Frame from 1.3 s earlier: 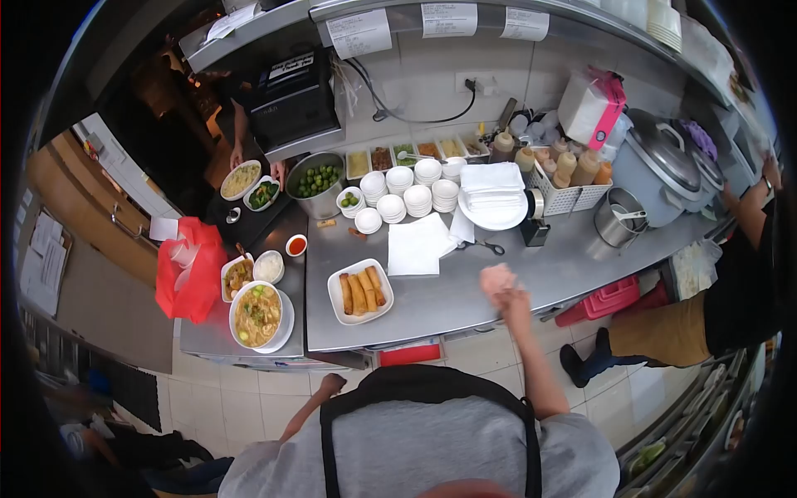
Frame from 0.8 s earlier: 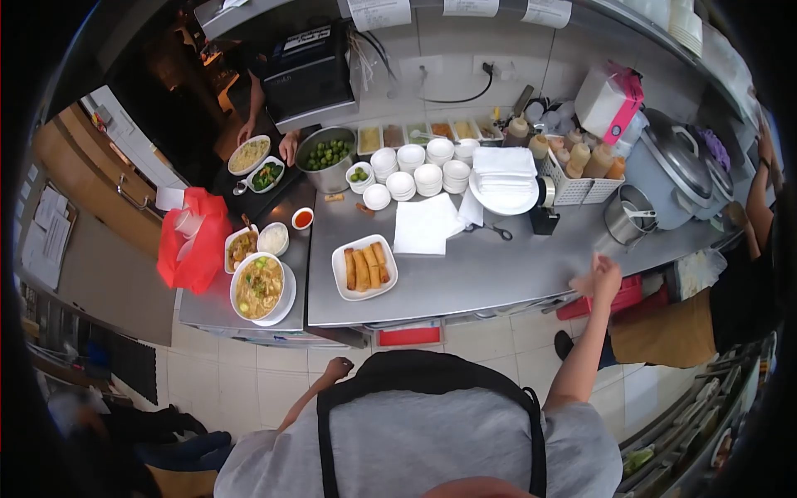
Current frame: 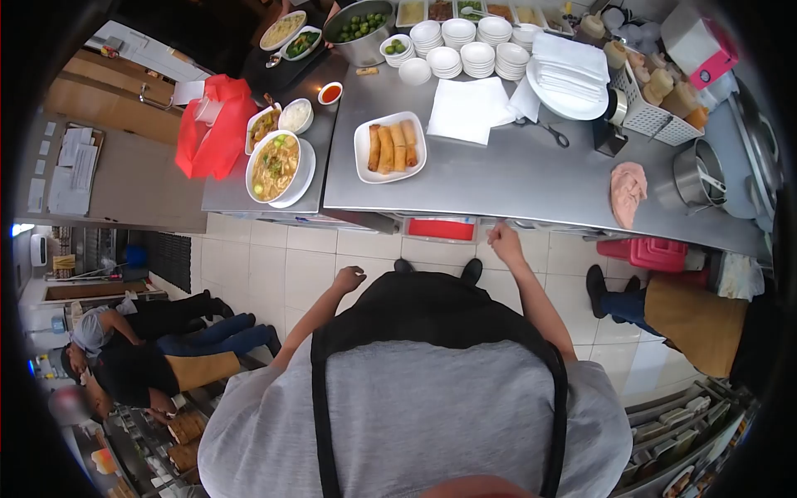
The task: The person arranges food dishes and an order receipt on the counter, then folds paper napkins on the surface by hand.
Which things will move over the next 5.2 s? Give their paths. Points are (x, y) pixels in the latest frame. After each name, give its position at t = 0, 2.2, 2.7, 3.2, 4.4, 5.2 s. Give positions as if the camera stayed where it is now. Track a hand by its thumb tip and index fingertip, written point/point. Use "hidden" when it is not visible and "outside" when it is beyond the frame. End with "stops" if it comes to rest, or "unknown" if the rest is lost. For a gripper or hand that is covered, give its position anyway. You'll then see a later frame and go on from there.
square bowl of stew with eggs: (261, 127) (261, 127) (261, 127) (261, 127) (261, 127) (274, 77)
wooden clothespin: hidden (662, 251) (433, 131) (424, 130) stops
left hand: (366, 273)/(362, 271) (391, 243)/(390, 236) (357, 275)/(353, 268) (306, 300)/(303, 300) (195, 156)/(202, 154) (195, 178)/(196, 178)
right hand: (488, 228)/(493, 233) (667, 256)/(666, 248) (445, 119)/(449, 122) (318, 119)/(325, 89) (275, 99)/(280, 98) (286, 61)/(294, 59)

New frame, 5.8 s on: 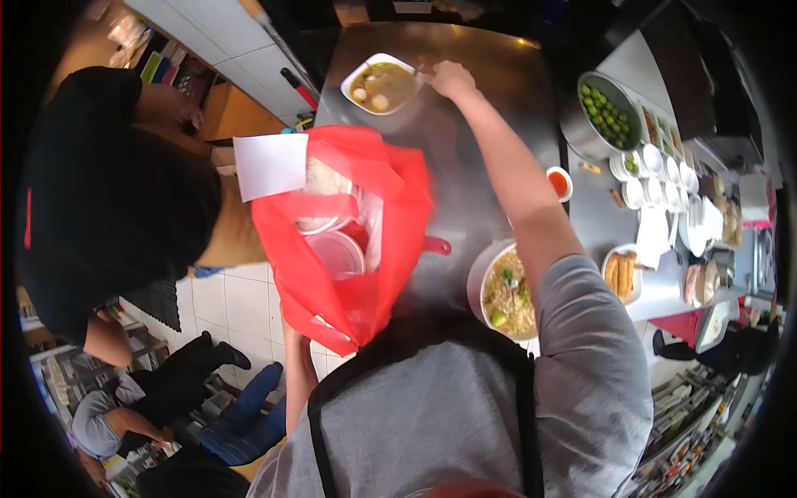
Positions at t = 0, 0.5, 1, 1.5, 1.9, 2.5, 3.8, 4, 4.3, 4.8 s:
small bowl of rice: (524, 208) (526, 207) (474, 159) (454, 114) (445, 89) (454, 76) stops
large noodle soup bowl with plate: (508, 293) (508, 293) (508, 293) (508, 293) (508, 293) (522, 291) (444, 121) (460, 131) stops
left hand: (307, 291)/(305, 280) (307, 291)/(307, 277) (298, 328)/(309, 325) (338, 343)/(342, 339) (374, 337)/(377, 332) (477, 306)/(477, 302) (428, 156)/(429, 150) (452, 169)/(448, 163) (584, 223)/(576, 208) (711, 264)/(706, 245)
right hand: (427, 74)/(438, 65) (519, 227)/(548, 177) (460, 171)/(475, 119) (453, 140)/(453, 83) (458, 100)/(478, 66) (600, 328)/(603, 314) (662, 426)/(669, 407) outside/(697, 460) unknown

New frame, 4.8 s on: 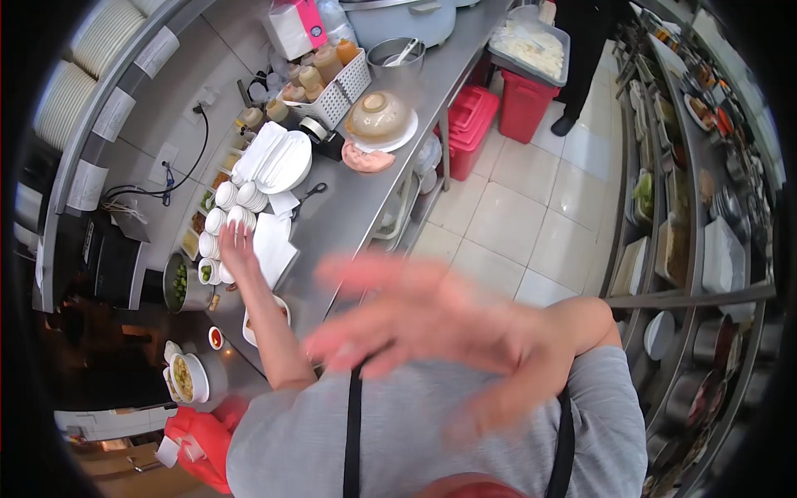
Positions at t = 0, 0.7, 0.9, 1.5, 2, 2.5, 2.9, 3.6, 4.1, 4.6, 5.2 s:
lidded clay pot with plate: (379, 120) (379, 120) (383, 117) (384, 108) (378, 126) (379, 122) (385, 118) (367, 234) (307, 385) (276, 423) (242, 408)
left hand: (227, 226)/(226, 222) (383, 100)/(368, 83) (382, 101)/(370, 82) (379, 96)/(364, 83) (342, 156)/(339, 160) (345, 132)/(347, 137) (354, 128)/(353, 130) (335, 271)/(336, 265) (302, 428)/(301, 419) (272, 455)/(273, 450) (240, 435)/(243, 430)
right hand: (467, 419)/(342, 257) (536, 77)/(465, 6) (487, 6)/outside (423, 92)/(414, 89) (393, 97)/(386, 98) (391, 93)/(382, 95) (400, 89)/(391, 89) (374, 187)/(359, 185) (281, 355)/(275, 352) (245, 401)/(246, 398) (218, 382)/(218, 377)

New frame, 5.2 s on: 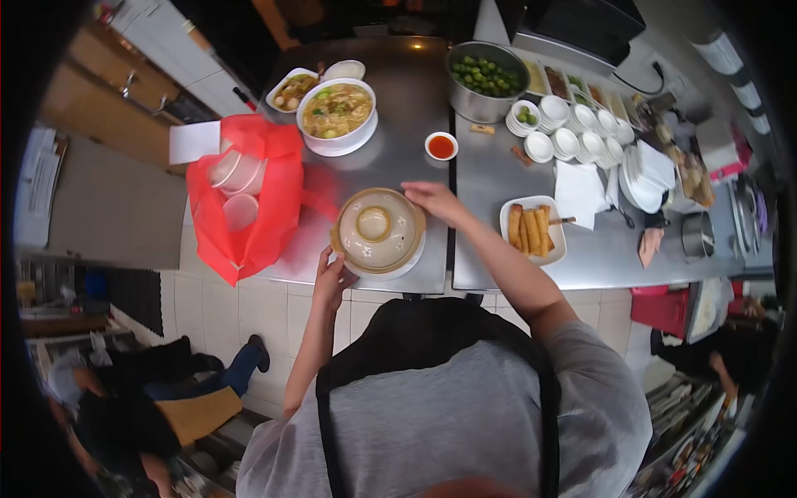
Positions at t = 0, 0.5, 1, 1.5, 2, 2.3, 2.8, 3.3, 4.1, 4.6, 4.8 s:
white plate of spring rolls: (532, 230) (532, 230) (532, 230) (532, 230) (532, 230) (532, 230) (532, 230) (532, 230) (532, 230) (531, 230) (502, 231)
lidded clay pot with plate: (379, 230) (378, 230) (378, 230) (378, 230) (378, 230) (378, 230) (378, 230) (378, 230) (373, 228) (311, 237) (311, 237)
brown wooden clothespin: hidden hidden hidden hidden hidden (636, 287) (613, 301) (500, 311) (345, 199) stops
left hand: (338, 248)/(340, 243) (330, 250)/(336, 253) (340, 217)/(341, 215) (541, 312)/(533, 308) (496, 330)/(485, 326) (499, 342)/(488, 337) (493, 340)/(481, 334) (391, 313)/(390, 316) (341, 252)/(338, 253) (297, 266)/(294, 266) (302, 268)/(298, 268)
right hand: (410, 188)/(406, 179) (502, 154)/(502, 153) (526, 230)/(528, 231) (604, 303)/(601, 300) (633, 275)/(629, 272) (634, 275)/(630, 270) (607, 288)/(601, 289) (505, 291)/(504, 285) (520, 221)/(519, 212) (551, 251)/(546, 246) (530, 243)/(525, 238)

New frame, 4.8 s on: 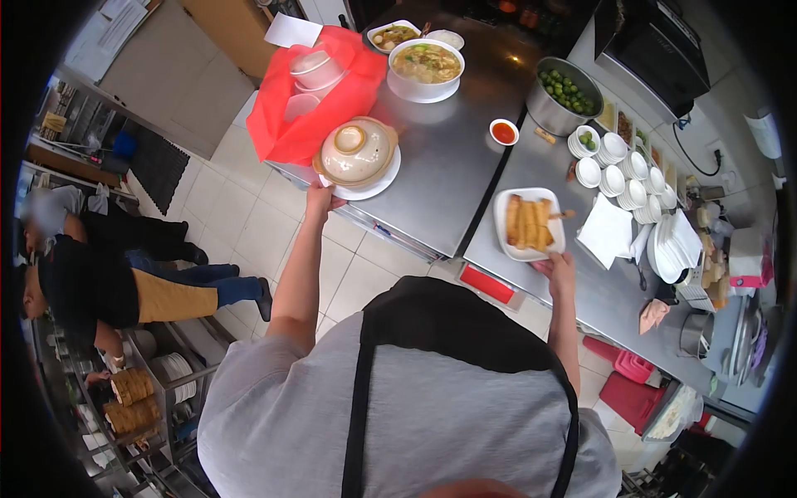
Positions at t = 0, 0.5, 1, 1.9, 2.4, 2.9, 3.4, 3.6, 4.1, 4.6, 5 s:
white plate of spring rolls: (529, 224) (454, 195) stops
lidded clay pot with plate: (357, 153) (359, 153) (360, 153) (400, 165) stops
paper order receipt: hidden hidden hidden (766, 152) (709, 197) hidden hidden hidden hidden hidden hidden
left hand: (333, 180)/(330, 180) (339, 181)/(332, 176) (347, 184)/(340, 180) (646, 211)/(645, 180) (718, 218)/(739, 215) unknown
right hand: (549, 248)/(546, 243) (494, 194)/(488, 194) (535, 234)/(532, 228) unknown

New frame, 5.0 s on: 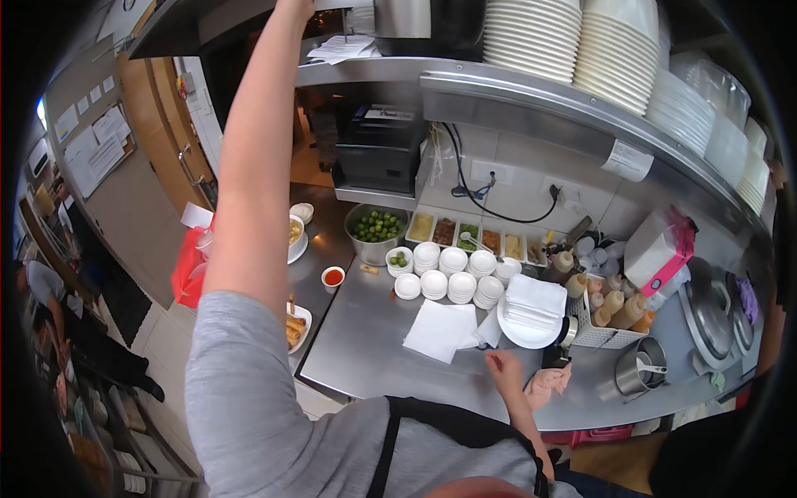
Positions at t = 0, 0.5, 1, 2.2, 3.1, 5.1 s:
short paper order receipt: (628, 161) (628, 161) (626, 164) hidden (447, 184) hidden
left hand: outside (359, 38)/(346, 28) (422, 58)/(418, 54) (411, 62)/(409, 57) (393, 70)/(391, 62) (340, 18)/(341, 21)
right hand: (490, 355)/(490, 353) (507, 325)/(507, 322) (633, 185)/(639, 178) unknown

